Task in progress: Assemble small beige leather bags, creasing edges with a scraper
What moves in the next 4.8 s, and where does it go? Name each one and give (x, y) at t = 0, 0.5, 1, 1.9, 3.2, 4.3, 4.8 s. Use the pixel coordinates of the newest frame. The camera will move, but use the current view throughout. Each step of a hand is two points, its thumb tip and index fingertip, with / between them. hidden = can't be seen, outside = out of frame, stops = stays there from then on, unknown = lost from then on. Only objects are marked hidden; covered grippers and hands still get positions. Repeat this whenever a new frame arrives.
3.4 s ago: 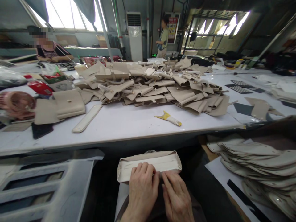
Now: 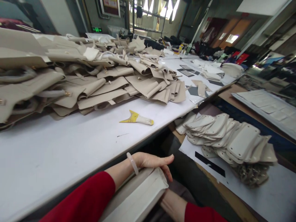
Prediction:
small beige leather bag: (136, 197) (145, 176) (140, 191) (140, 194) (138, 189) (153, 189) (149, 197)
yellow scraper with white handle: (137, 118) (137, 118) (135, 116) (174, 201) (157, 191) (151, 154) (157, 152)
left hand: (173, 156)/(171, 184) (169, 182)/(168, 184) (162, 188)/(171, 183) (167, 188)/(173, 178) (163, 180)/(173, 164) (157, 166)/(155, 179) (156, 167)/(154, 178)

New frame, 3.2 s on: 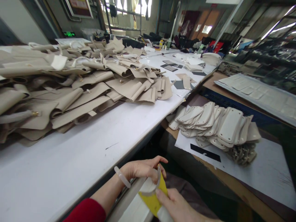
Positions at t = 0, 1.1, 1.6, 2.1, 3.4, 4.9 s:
small beige leather bag: (134, 205) (150, 201) (147, 211) (144, 213) (139, 218) (138, 221)
yellow scraper with white handle: (156, 199) (146, 160) (152, 156) (159, 152) (158, 162) (168, 164)
left hand: (159, 187)/(169, 166) (151, 174)/(152, 187) (150, 174)/(150, 186) (151, 177)/(146, 196) (152, 177)/(152, 163) (149, 180)/(152, 173)
right hand: (156, 188)/(152, 206) (144, 164)/(144, 172) unknown

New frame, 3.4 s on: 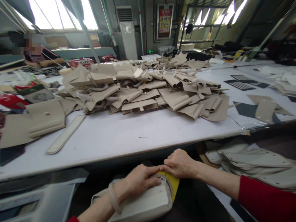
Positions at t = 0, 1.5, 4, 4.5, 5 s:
small beige leather bag: (139, 201) (137, 203) hidden hidden (114, 206)
yellow scraper with white handle: (173, 178) (182, 189) (95, 184) (98, 185) (98, 188)
left hand: (161, 182)/(167, 172) (158, 182)/(163, 181) unknown
right hand: (161, 168)/(171, 168) (180, 172)/(174, 191) (66, 204)/(91, 186) (71, 204)/(93, 188) (74, 202)/(94, 189)

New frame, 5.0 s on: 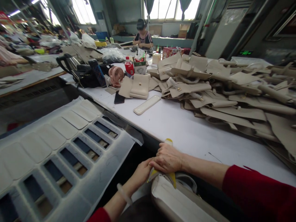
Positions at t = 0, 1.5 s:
small beige leather bag: (180, 202) (198, 215)
yellow scraper with white handle: (167, 170) (182, 183)
left hand: (156, 161)/(160, 162) (162, 173)/(167, 174)
right hand: (151, 164)/(160, 165) (167, 164)/(175, 174)

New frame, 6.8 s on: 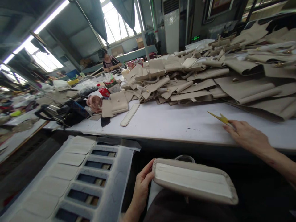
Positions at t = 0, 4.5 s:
small beige leather bag: (194, 181) (208, 186)
yellow scraper with white handle: (224, 120) (242, 123)
left hand: (154, 171)/(154, 160) (201, 149)/(188, 127)

